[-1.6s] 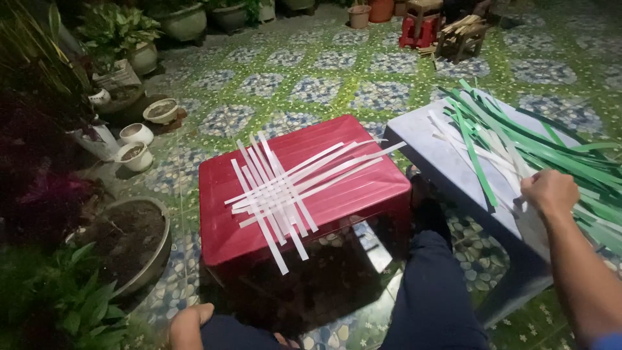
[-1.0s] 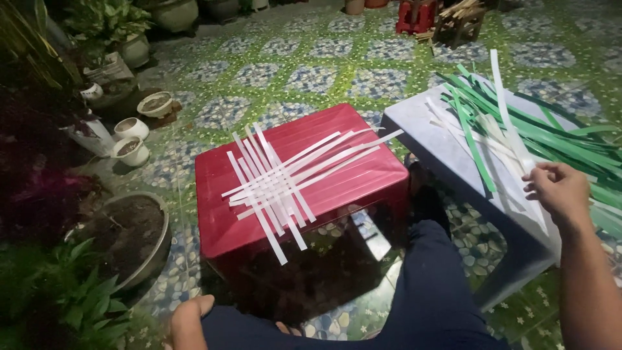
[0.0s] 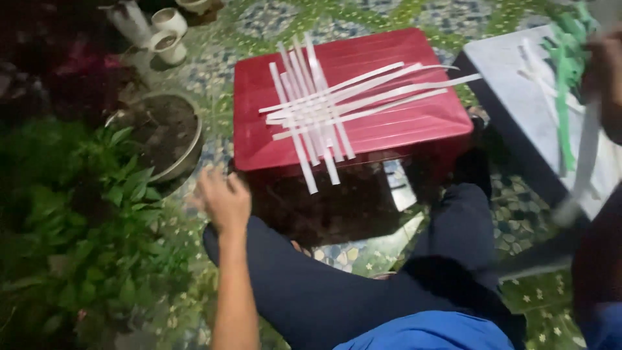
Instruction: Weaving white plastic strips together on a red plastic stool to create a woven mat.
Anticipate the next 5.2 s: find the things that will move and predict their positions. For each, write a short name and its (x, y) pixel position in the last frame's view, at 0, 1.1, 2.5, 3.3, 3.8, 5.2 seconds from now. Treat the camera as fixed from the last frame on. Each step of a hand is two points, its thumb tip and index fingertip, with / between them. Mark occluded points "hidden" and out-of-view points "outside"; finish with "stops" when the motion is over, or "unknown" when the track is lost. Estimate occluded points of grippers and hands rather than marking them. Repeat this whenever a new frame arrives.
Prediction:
white plastic strip: (588, 146) (466, 124) (409, 140) (414, 150) (406, 153) (394, 144)
left hand: (232, 177)/(221, 167) (338, 119)/(340, 110) stops
right hand: (563, 41)/(558, 51) (478, 135)/(473, 130) (416, 149)/(411, 135) (421, 159)/(415, 145) (408, 161)/(405, 146) (396, 147)/(391, 137)

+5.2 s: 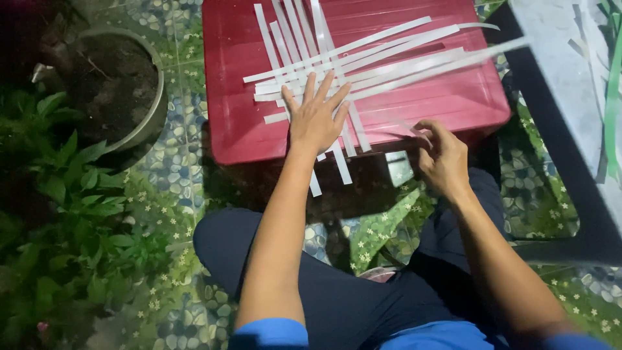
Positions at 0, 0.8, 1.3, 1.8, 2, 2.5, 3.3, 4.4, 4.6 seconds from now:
white plastic strip: (418, 136) (470, 111) (471, 103) (452, 106) (451, 119) (500, 131) (497, 38) (518, 119) (523, 174)
left hand: (348, 104)/(350, 86) (350, 104)/(350, 83) (351, 104)/(351, 83) (352, 103)/(351, 84) (352, 104)/(351, 84) (353, 102)/(352, 83) (407, 97)/(408, 72) (393, 86)/(403, 75) (394, 88)/(402, 80)
right hand: (421, 141)/(416, 127) (484, 118)/(475, 111) (481, 114)/(476, 102) (465, 111)/(456, 103) (464, 122)/(456, 118) (471, 61)/(493, 73) (468, 67)/(491, 73) (487, 79)/(501, 88) (489, 88)/(489, 128)

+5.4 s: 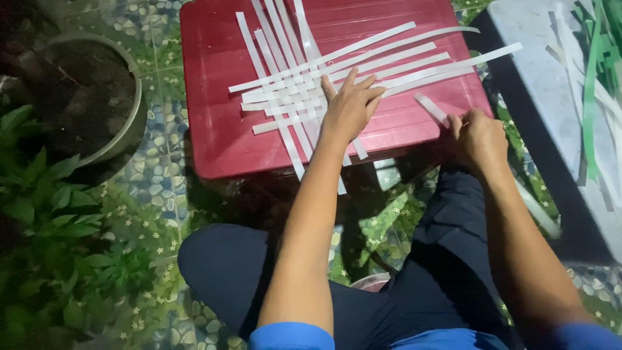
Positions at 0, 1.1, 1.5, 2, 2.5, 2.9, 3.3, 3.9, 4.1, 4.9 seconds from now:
white plastic strip: (442, 119) (434, 123) (421, 113) (400, 105) (378, 102) (412, 92) (401, 92) (374, 100) (365, 99) (363, 101)
left hand: (380, 98)/(386, 91) (378, 96)/(383, 88) (378, 95)/(381, 81) (384, 98)/(376, 76) (346, 90)/(328, 65) (342, 89)/(332, 69) (328, 93)/(342, 70) (327, 93)/(333, 70) stops
right hand: (447, 119)/(460, 125) (445, 127)/(437, 118) (429, 113)/(425, 104) (409, 106)/(405, 106) (389, 106)/(377, 100) (423, 96)/(416, 92) (412, 96)/(407, 97) (382, 105)/(375, 95) (374, 104)/(366, 93) (370, 105)/(364, 94)

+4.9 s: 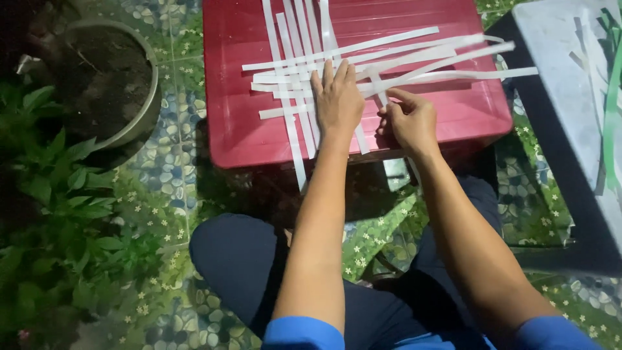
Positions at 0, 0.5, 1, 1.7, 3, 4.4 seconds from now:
white plastic strip: (383, 98) (368, 90) (369, 89) (372, 88) (368, 83) (371, 140)
left hand: (349, 89)/(351, 65) (346, 93)/(341, 58) (301, 35)/outside (326, 70)/(322, 46) stops
right hand: (390, 102)/(384, 91) (377, 95)/(384, 94) (378, 95)/(386, 91) (382, 96)/(386, 93) (376, 88)/(384, 84) (364, 120)/(366, 115)

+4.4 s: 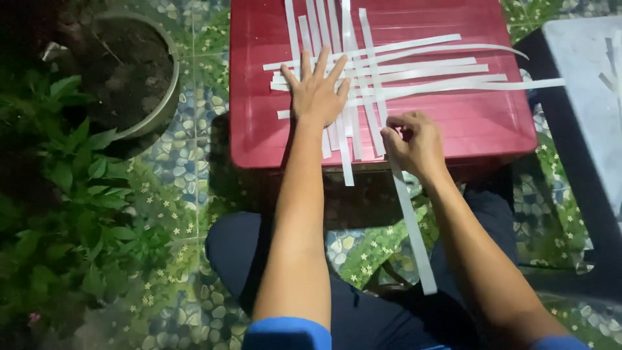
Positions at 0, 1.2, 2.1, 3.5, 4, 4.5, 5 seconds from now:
white plastic strip: (391, 151) (377, 116) (383, 119) (377, 120) (387, 113) stops
left hand: (350, 79)/(345, 54) (350, 79)/(344, 52) (350, 78)/(343, 53) (301, 72)/(302, 50) (300, 72)/(301, 51) (302, 71)/(300, 48) (302, 72)/(307, 48)
right hand: (385, 130)/(387, 125) (379, 119)/(382, 104) (390, 108)/(387, 51) (364, 111)/(345, 56) (353, 113)/(333, 49) (364, 106)/(340, 41) (377, 100)/(345, 49)

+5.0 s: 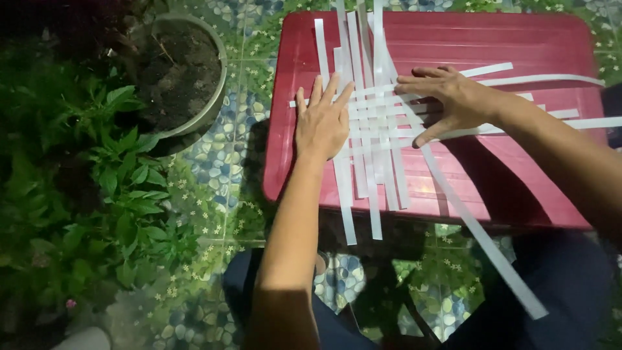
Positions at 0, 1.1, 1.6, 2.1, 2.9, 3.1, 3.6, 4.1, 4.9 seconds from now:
white plastic strip: (431, 163) (405, 165) (407, 167) (408, 167) (408, 170) (409, 169) stops
left hand: (345, 108)/(353, 83) (343, 107)/(350, 83) (341, 109)/(347, 94) stops
right hand: (423, 149)/(395, 89) (412, 150)/(388, 80) (412, 152)/(392, 78) (408, 152)/(385, 84) (408, 151)/(384, 89) (408, 151)/(384, 90) (411, 143)/(384, 90) (418, 136)/(385, 90) (414, 130)/(384, 91)

